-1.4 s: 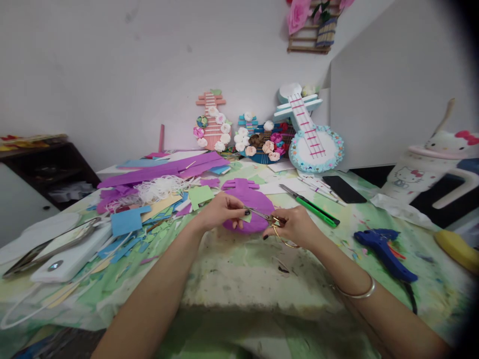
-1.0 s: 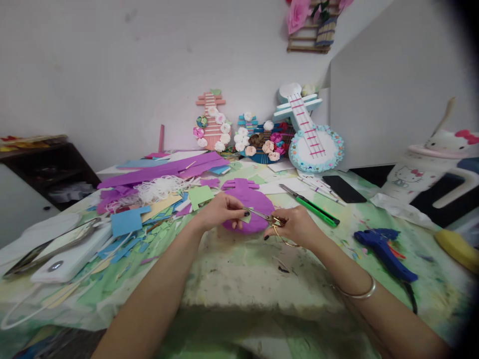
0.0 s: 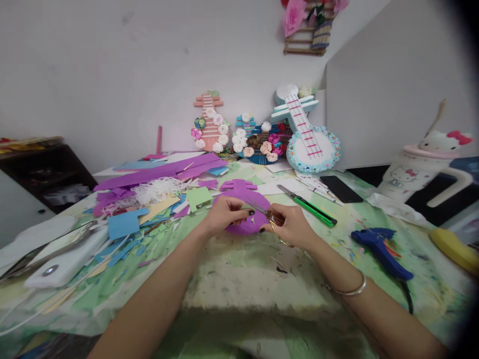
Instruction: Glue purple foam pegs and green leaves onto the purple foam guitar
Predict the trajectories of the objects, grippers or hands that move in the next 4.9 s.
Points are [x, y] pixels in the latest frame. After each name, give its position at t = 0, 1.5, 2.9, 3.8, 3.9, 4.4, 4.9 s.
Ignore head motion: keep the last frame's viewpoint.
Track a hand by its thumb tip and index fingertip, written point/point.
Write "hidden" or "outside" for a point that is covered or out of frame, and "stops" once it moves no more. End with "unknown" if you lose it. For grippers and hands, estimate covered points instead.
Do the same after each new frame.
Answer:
left hand: [253, 213]/[245, 220] [253, 221]/[239, 226] stops
right hand: [259, 224]/[270, 222] [257, 230]/[269, 227] [261, 231]/[274, 229] [262, 231]/[277, 229] [262, 231]/[277, 229] [263, 235]/[275, 229] [263, 236]/[279, 231]

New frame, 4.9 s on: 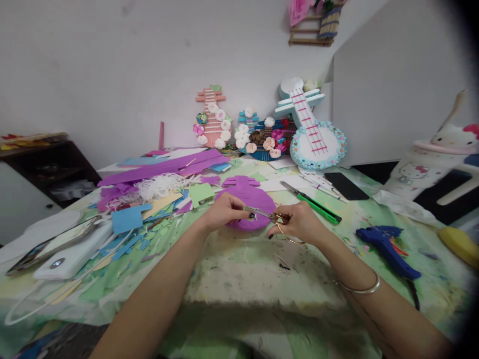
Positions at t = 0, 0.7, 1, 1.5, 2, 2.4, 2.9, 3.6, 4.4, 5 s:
gold-handled scissors: [275, 217] [287, 200] [274, 212] [270, 216] [270, 217] [271, 216] [272, 217] [274, 213] [272, 218] [272, 217]
small light green paper piece: [251, 214] [247, 206] [251, 210] stops
left hand: [252, 216]/[239, 221] [252, 210]/[244, 217] [257, 214]/[250, 222] [258, 218]/[254, 224] unknown
right hand: [266, 233]/[283, 227] [276, 205]/[284, 207] [265, 220]/[278, 218] [260, 228]/[273, 221] [260, 229]/[272, 222] [259, 229]/[272, 223] [262, 228]/[274, 224] [264, 221]/[276, 220] [262, 229]/[275, 225] [262, 230]/[276, 226]

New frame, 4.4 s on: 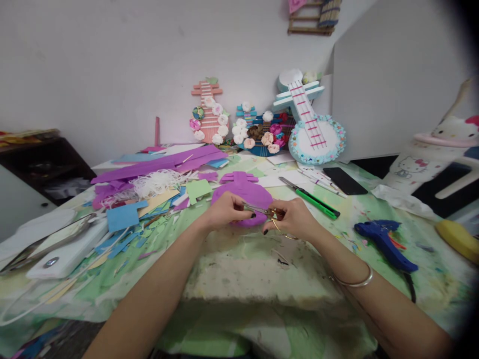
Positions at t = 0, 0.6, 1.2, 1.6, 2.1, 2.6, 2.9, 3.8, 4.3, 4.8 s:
gold-handled scissors: [270, 213] [271, 213] [287, 199] [278, 207] [286, 197] [287, 198] [287, 199] [285, 202] [279, 199] [271, 212]
small light green paper piece: [249, 209] [249, 209] [244, 200] [238, 205] [241, 201] [265, 208] [264, 204] [261, 205] [252, 195] [255, 197]
left hand: [254, 215]/[235, 214] [254, 216]/[238, 218] [249, 195]/[238, 209] [242, 200]/[239, 202] [248, 193]/[246, 199] [265, 210]/[265, 207] [261, 210]/[259, 206] [263, 206]/[260, 198] [254, 194]/[248, 193] [256, 197]/[251, 197]
right hand: [260, 225]/[273, 221] [260, 226]/[274, 222] [278, 212]/[286, 206] [287, 228]/[283, 216] [277, 215]/[286, 204] [271, 209]/[285, 203] [270, 209]/[286, 202] [270, 208]/[286, 203] [269, 202]/[273, 210] [260, 215]/[263, 219]

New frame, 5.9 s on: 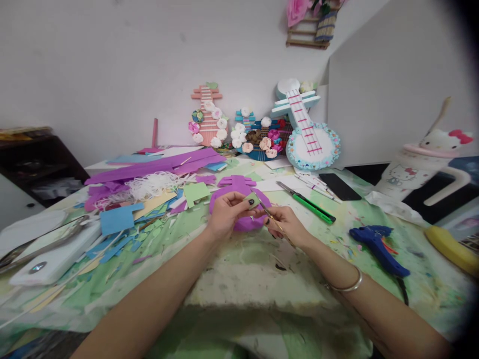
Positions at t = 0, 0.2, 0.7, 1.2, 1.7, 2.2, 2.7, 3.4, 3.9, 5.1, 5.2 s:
gold-handled scissors: [269, 215] [269, 215] [269, 215] [270, 209] [270, 217] [270, 216] [269, 216] [269, 216] [279, 204] hidden hidden
small light green paper piece: [253, 200] [254, 200] [252, 201] [250, 200] [250, 201] [250, 201] [251, 201] [250, 201] [250, 201] [263, 208] [265, 206]
left hand: [255, 202]/[248, 201] [255, 202]/[247, 201] [255, 202]/[247, 202] [252, 202]/[244, 199] [255, 201]/[251, 202] [254, 203]/[252, 202] [255, 203]/[254, 202] [256, 203]/[253, 202] [253, 201]/[251, 202] [265, 215]/[260, 200] [264, 215]/[259, 204]
right hand: [260, 219]/[258, 226] [260, 219]/[259, 226] [260, 220]/[260, 225] [262, 214]/[267, 225] [260, 222]/[268, 233] [262, 218]/[272, 231] [261, 220]/[271, 231] [260, 219]/[269, 231] [269, 206]/[273, 212] [271, 209]/[271, 210] [272, 209]/[272, 209]

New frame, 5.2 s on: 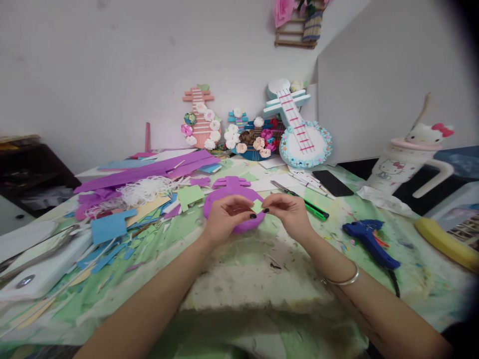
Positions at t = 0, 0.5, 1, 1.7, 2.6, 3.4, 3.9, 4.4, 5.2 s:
left hand: [256, 215]/[251, 204] [254, 214]/[251, 212] [254, 211]/[250, 211] [255, 213]/[250, 215] [257, 214]/[237, 210] [259, 214]/[249, 211] [257, 215]/[254, 214] [255, 210]/[253, 210] [255, 216]/[251, 208]
right hand: [264, 209]/[264, 208] [261, 212]/[263, 211] [261, 211]/[264, 213] [259, 211]/[266, 214] [258, 214]/[266, 209] [263, 212]/[264, 208] [259, 211]/[259, 218] [256, 212]/[259, 218] [256, 211]/[255, 214]

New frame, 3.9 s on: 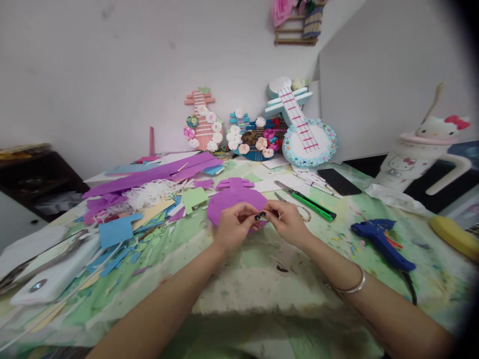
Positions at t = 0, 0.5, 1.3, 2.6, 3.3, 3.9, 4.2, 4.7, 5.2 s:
gold-handled scissors: [297, 208] [297, 208] [297, 208] [280, 194] [263, 219] stops
small light green paper piece: [260, 215] [259, 213] [256, 213] [245, 201] stops
left hand: [262, 216]/[258, 216] [260, 211]/[257, 212] [260, 218]/[255, 209] [250, 202]/[244, 203] [252, 205]/[248, 208] [254, 206]/[253, 206] [253, 206]/[251, 207] [253, 205]/[250, 209] [252, 207]/[247, 212]
right hand: [263, 212]/[264, 219] [260, 213]/[264, 219] [260, 212]/[260, 215] [274, 202]/[276, 196] [250, 224]/[268, 223] [251, 224]/[265, 223] [251, 223]/[267, 224] [252, 223]/[264, 223] [251, 222]/[271, 226]

